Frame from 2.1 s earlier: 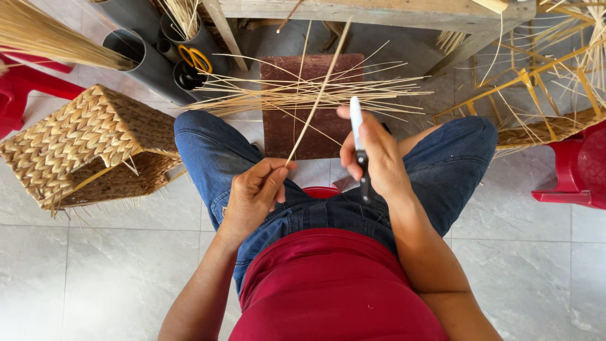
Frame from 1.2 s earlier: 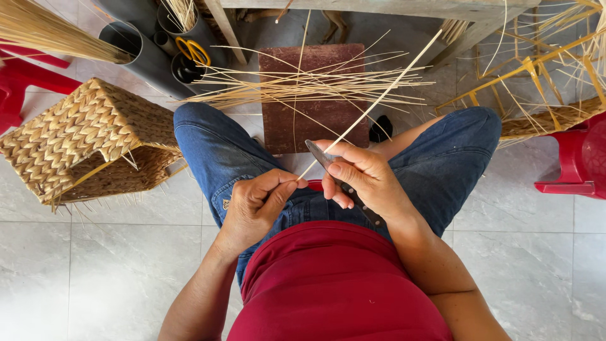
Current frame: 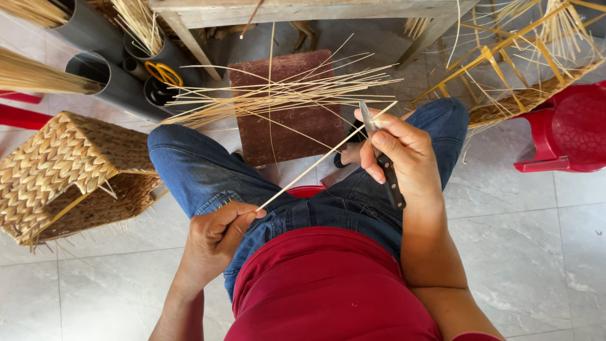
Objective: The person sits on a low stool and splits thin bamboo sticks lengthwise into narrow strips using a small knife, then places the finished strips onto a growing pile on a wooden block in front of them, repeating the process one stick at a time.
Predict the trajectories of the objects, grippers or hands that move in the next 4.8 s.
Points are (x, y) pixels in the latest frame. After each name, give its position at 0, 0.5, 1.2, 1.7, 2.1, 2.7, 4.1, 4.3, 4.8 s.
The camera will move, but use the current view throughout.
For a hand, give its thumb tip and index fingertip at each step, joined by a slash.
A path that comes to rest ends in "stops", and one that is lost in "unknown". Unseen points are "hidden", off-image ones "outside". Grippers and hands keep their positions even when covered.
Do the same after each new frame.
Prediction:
small black-handled knife: (381, 155) (425, 135) (328, 190) (335, 167) (334, 168) (353, 160) (332, 176) (343, 170) (405, 134)
thin bamboo strip: (328, 155) (325, 160) (119, 140) (359, 93) (358, 84) (361, 110) (365, 99) (367, 105) (335, 138)
left hand: (254, 215)/(260, 215) (247, 216)/(254, 214) (115, 147)/(118, 147) (282, 168)/(286, 161) (294, 176)/(303, 172) (265, 194)/(272, 193) (270, 190)/(274, 190) (268, 194)/(273, 193) (245, 204)/(251, 204)
right hand: (377, 133)/(361, 112) (431, 112)/(422, 93) (316, 178)/(292, 158) (327, 149)/(309, 129) (329, 149)/(311, 130) (347, 138)/(332, 123) (322, 158)/(302, 150) (332, 150)/(314, 140) (408, 108)/(397, 93)

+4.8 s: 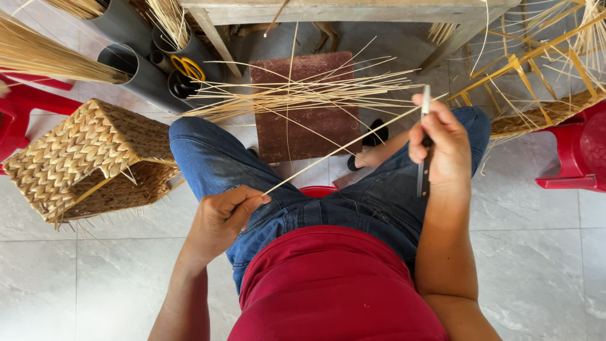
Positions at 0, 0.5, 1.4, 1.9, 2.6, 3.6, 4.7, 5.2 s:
small black-handled knife: (424, 142) (352, 152) outside (317, 62) hidden (314, 124) (344, 214) (341, 215)
thin bamboo strip: (355, 141) (277, 175) outside (303, 9) stops
thin bamboo strip: (291, 120) (291, 120) (291, 120) (291, 120) (298, 122) (203, 38) (396, 73) (439, 103)
left hand: (261, 200)/(266, 201) (279, 179)/(284, 172) (271, 133)/(275, 129) (275, 135)/(278, 131) (275, 140)/(278, 136) (278, 121)/(279, 107) (279, 193)/(291, 177) (286, 215)/(296, 206)
right hand: (430, 116)/(420, 100) (335, 154)/(330, 136) outside (308, 68)/(310, 66) (303, 123)/(307, 122) (295, 141)/(298, 134) (335, 199)/(320, 155) (329, 195)/(312, 184)

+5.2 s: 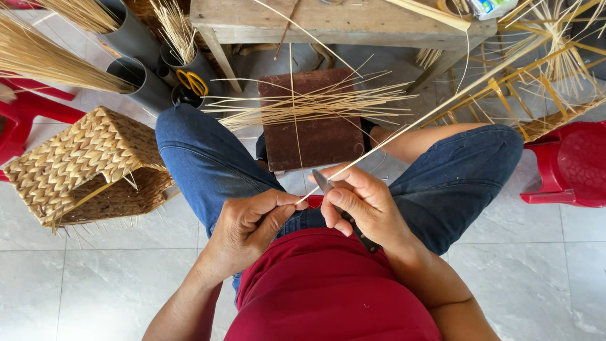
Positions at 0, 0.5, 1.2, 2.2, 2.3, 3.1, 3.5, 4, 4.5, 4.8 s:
small black-handled knife: (344, 210) (364, 200) (426, 185) (391, 193) (398, 192) (430, 180) (443, 175) (455, 163) (358, 190) (355, 179)
thin bamboo strip: (431, 114) (423, 128) (355, 190) (387, 156) (386, 162) (369, 174) (368, 176) (156, 115) (269, 130) (325, 142)
left hand: (293, 209)/(302, 201) (277, 224)/(286, 220) (234, 248)/(243, 241) (272, 222)/(279, 220) (271, 226)/(277, 222) (258, 228)/(264, 224) (257, 227)/(264, 224) (158, 122)/(168, 119) (273, 132)/(276, 123) (316, 168)/(323, 154)
right hand: (333, 192)/(317, 182) (356, 180)/(340, 169) (432, 160)/(415, 150) (384, 170)/(366, 158) (396, 167)/(377, 155) (435, 154)/(419, 139) (452, 147)/(439, 133) (473, 131)/(464, 116) (350, 172)/(338, 139) (349, 152)/(335, 133)

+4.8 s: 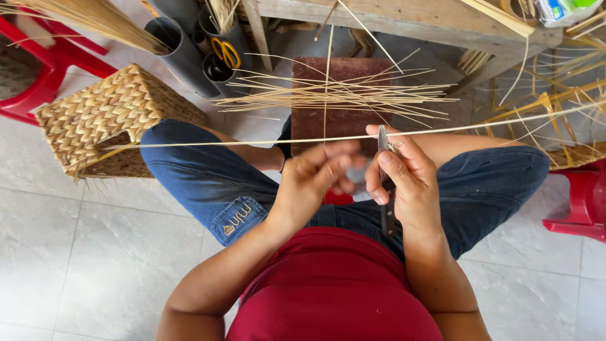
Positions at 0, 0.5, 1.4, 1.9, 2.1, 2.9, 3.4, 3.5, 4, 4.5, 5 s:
small black-handled knife: (385, 180) (383, 192) (480, 181) (533, 184) (534, 185) (382, 199) (425, 191) (435, 189) (488, 181) (535, 163) (527, 130)
thin bamboo strip: (365, 136) (386, 142) (356, 175) (327, 166) (326, 155) (387, 154) (373, 165) (365, 169) (341, 177) (305, 145) (303, 114)
left hand: (345, 162)/(354, 149) (323, 169)/(329, 155) (267, 201)/(274, 193) (253, 199)/(259, 191) (257, 194)/(262, 186) (305, 195)/(308, 191) (287, 202)/(292, 198) (282, 204)/(286, 200) (257, 205)/(262, 198) (244, 187)/(248, 179) (253, 131)/(260, 120)
right hand: (384, 151)/(371, 128) (375, 167)/(362, 143) (500, 154)/(489, 129) (576, 157)/(583, 132) (584, 157)/(603, 128) (369, 178)/(356, 159) (424, 163)/(411, 141) (436, 162)/(422, 140) (508, 153)/(503, 129) (570, 146)/(585, 127) (584, 93)/(554, 86)

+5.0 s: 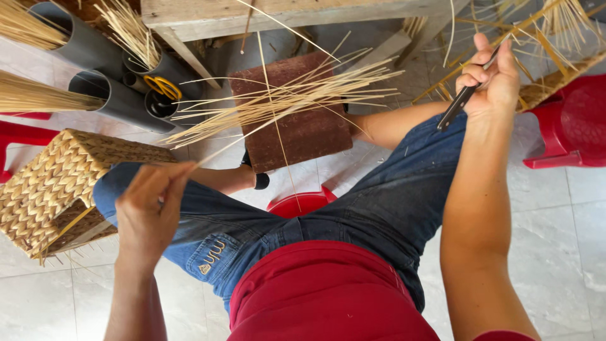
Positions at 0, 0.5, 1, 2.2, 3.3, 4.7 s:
small black-handled knife: (471, 87) (420, 41) (401, 40) (400, 52) (364, 48) (269, 137)
thin bamboo strip: (276, 21) (276, 21) (276, 21) outside (214, 40) (237, 96)
thin bamboo strip: (227, 147) outside outside outside stops
left hand: (184, 176)/(187, 164) (206, 19)/(208, 19) outside outside (242, 64)/(243, 68) (249, 91)/(253, 92)
right hand: (513, 38)/(483, 38) (418, 2)/(411, 3) (388, 21)/(379, 18) (403, 29)/(387, 21) (359, 16)/(347, 8) (274, 143)/(249, 127)

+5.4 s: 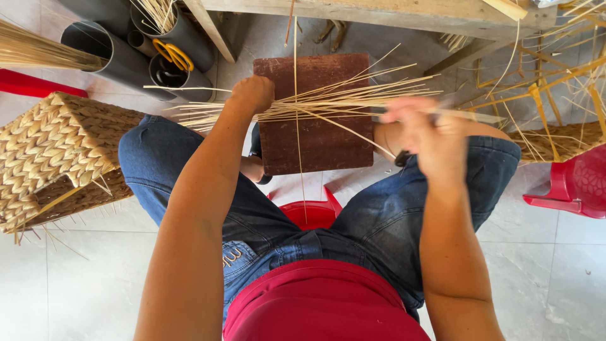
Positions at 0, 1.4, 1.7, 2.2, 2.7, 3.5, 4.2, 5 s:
small black-handled knife: (417, 140) (443, 82) (406, 102) (458, 87) (522, 87) (466, 89) (402, 95) (523, 93)
thin bamboo strip: (279, 103) (316, 107) stops
thin bamboo strip: (379, 114) outside (468, 10) (465, 34) (450, 24) (454, 45) (500, 29) (457, 59)
left hand: (267, 95)/(266, 97) (357, 65)/(367, 61) (357, 72)/(363, 69) (347, 79)/(354, 77) (349, 64)/(356, 58) (348, 78)/(348, 72) (366, 85)/(368, 82) (344, 89)/(345, 83)
right hand: (405, 109)/(394, 106) (476, 36)/(437, 14) (409, 63)/(396, 33) (473, 45)/(455, 30) (562, 40)/(551, 11) (486, 49)/(476, 34) (398, 79)/(386, 59) (566, 51)/(568, 30)

